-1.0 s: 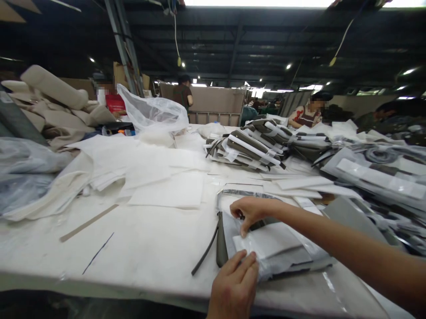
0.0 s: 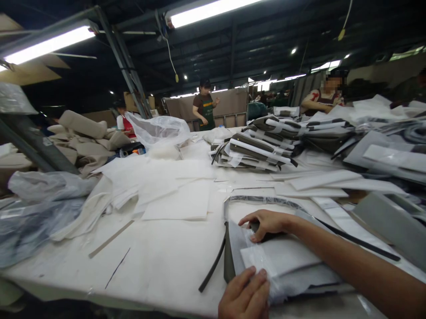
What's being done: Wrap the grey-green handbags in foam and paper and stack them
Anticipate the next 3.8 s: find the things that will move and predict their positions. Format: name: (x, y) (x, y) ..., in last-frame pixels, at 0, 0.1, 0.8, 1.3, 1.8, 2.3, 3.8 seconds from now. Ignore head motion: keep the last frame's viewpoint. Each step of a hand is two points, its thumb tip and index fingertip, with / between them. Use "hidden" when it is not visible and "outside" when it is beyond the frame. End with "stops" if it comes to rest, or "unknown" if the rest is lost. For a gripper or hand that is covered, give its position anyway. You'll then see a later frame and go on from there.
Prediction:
grey-green handbag wrapped in foam and paper: (283, 259) (283, 259) (283, 259) (283, 259) (283, 259) (283, 259) (296, 261)
left hand: (263, 296)/(268, 285) (264, 295)/(269, 285) (250, 235)/(254, 232) (254, 231)/(249, 229) (255, 232)/(250, 232) (252, 229)/(251, 231) (249, 222)/(250, 222)
right hand: (254, 243)/(240, 227) (253, 240)/(241, 228) (248, 215)/(240, 210) (249, 215)/(241, 209) (265, 248)/(257, 245) (272, 266)/(258, 252) (273, 267)/(259, 254)

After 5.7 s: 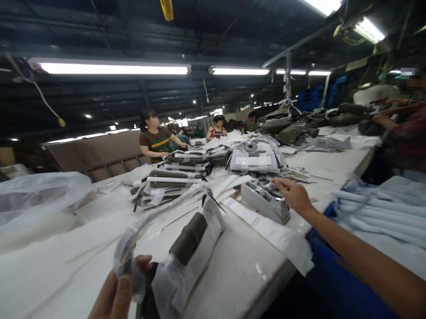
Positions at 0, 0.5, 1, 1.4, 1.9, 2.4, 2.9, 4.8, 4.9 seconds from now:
grey-green handbag wrapped in foam and paper: (188, 255) (192, 251) (189, 258) (179, 276) (179, 277) (180, 287) (182, 284) hidden hidden
coiled strap in clear wrap: hidden hidden (282, 204) (222, 252) (183, 256) (165, 230) (168, 224) hidden hidden
brown paper strip: hidden hidden hidden hidden hidden hidden hidden (301, 195) (288, 200)
left hand: (126, 272)/(134, 255) (117, 254)/(124, 247) (195, 286)/(196, 260) (226, 273)/(219, 249) (144, 202)/(149, 226) (170, 205)/(172, 211) (172, 209)/(169, 208) unknown
right hand: (277, 183)/(273, 182) (292, 197)/(288, 197) (293, 199)/(295, 205) (232, 269)/(220, 251) (186, 247)/(186, 255) (171, 214)/(173, 219) (168, 204)/(174, 208) (302, 200)/(301, 205) (291, 204)/(288, 210)

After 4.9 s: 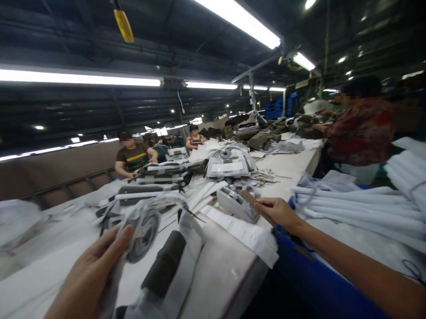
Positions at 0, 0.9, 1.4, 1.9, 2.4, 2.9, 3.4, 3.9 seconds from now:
coiled strap in clear wrap: hidden (139, 238) (136, 238) (135, 242) (132, 244) (141, 242) (144, 239) (144, 235)
brown paper strip: (252, 201) (182, 239) (172, 239) (161, 232) (151, 228) (154, 226) hidden hidden
right hand: (254, 204)/(253, 210) (159, 249)/(165, 252) (141, 241)/(139, 244) (128, 238)/(131, 244) (146, 252)/(142, 242) (137, 249)/(137, 241) (135, 253)/(151, 258) (134, 258)/(139, 257)

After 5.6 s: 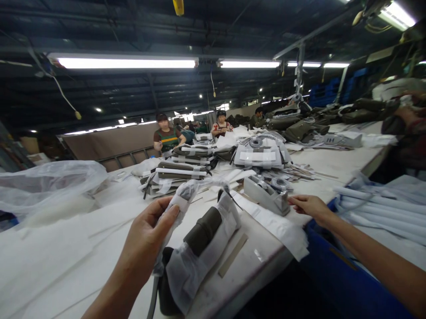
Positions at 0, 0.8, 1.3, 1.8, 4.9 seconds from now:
grey-green handbag wrapped in foam and paper: (198, 253) (180, 293) (173, 308) (189, 299) hidden
coiled strap in clear wrap: (178, 206) (186, 208) (186, 208) (194, 214) hidden
left hand: (181, 204)/(178, 201) (188, 215)/(187, 209) (181, 215)/(186, 210) (193, 221)/(182, 208) unknown
right hand: (286, 197)/(289, 200) (191, 217)/(210, 170) (196, 213)/(212, 178) (194, 212)/(215, 175) (272, 150)/(276, 156)

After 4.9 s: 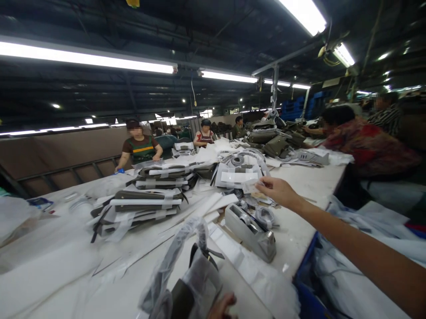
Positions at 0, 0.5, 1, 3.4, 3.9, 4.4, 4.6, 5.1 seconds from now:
hang tag with string: (252, 184) (261, 258) (272, 287) hidden hidden outside outside outside
right hand: (256, 185)/(260, 190) (266, 260)/(260, 257) (289, 294)/(283, 292) unknown

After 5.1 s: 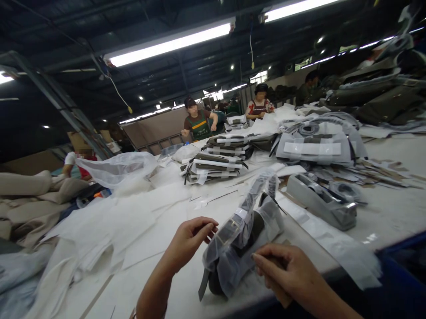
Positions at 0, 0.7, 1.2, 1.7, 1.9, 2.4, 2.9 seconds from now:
hang tag with string: (260, 269) (243, 277) (212, 275) (214, 276) (209, 249) (199, 255) (191, 271)
left hand: (215, 227)/(219, 228) (223, 247)/(222, 247) (187, 238)/(189, 242) (194, 245)/(204, 241) (195, 247)/(208, 242) (203, 257)/(203, 248) (186, 269)/(186, 264)
right hand: (254, 257)/(254, 267) (230, 252)/(227, 246) (229, 283)/(222, 279) (224, 266)/(209, 270) (215, 253)/(207, 236) (208, 253)/(192, 231) (223, 253)/(202, 237)

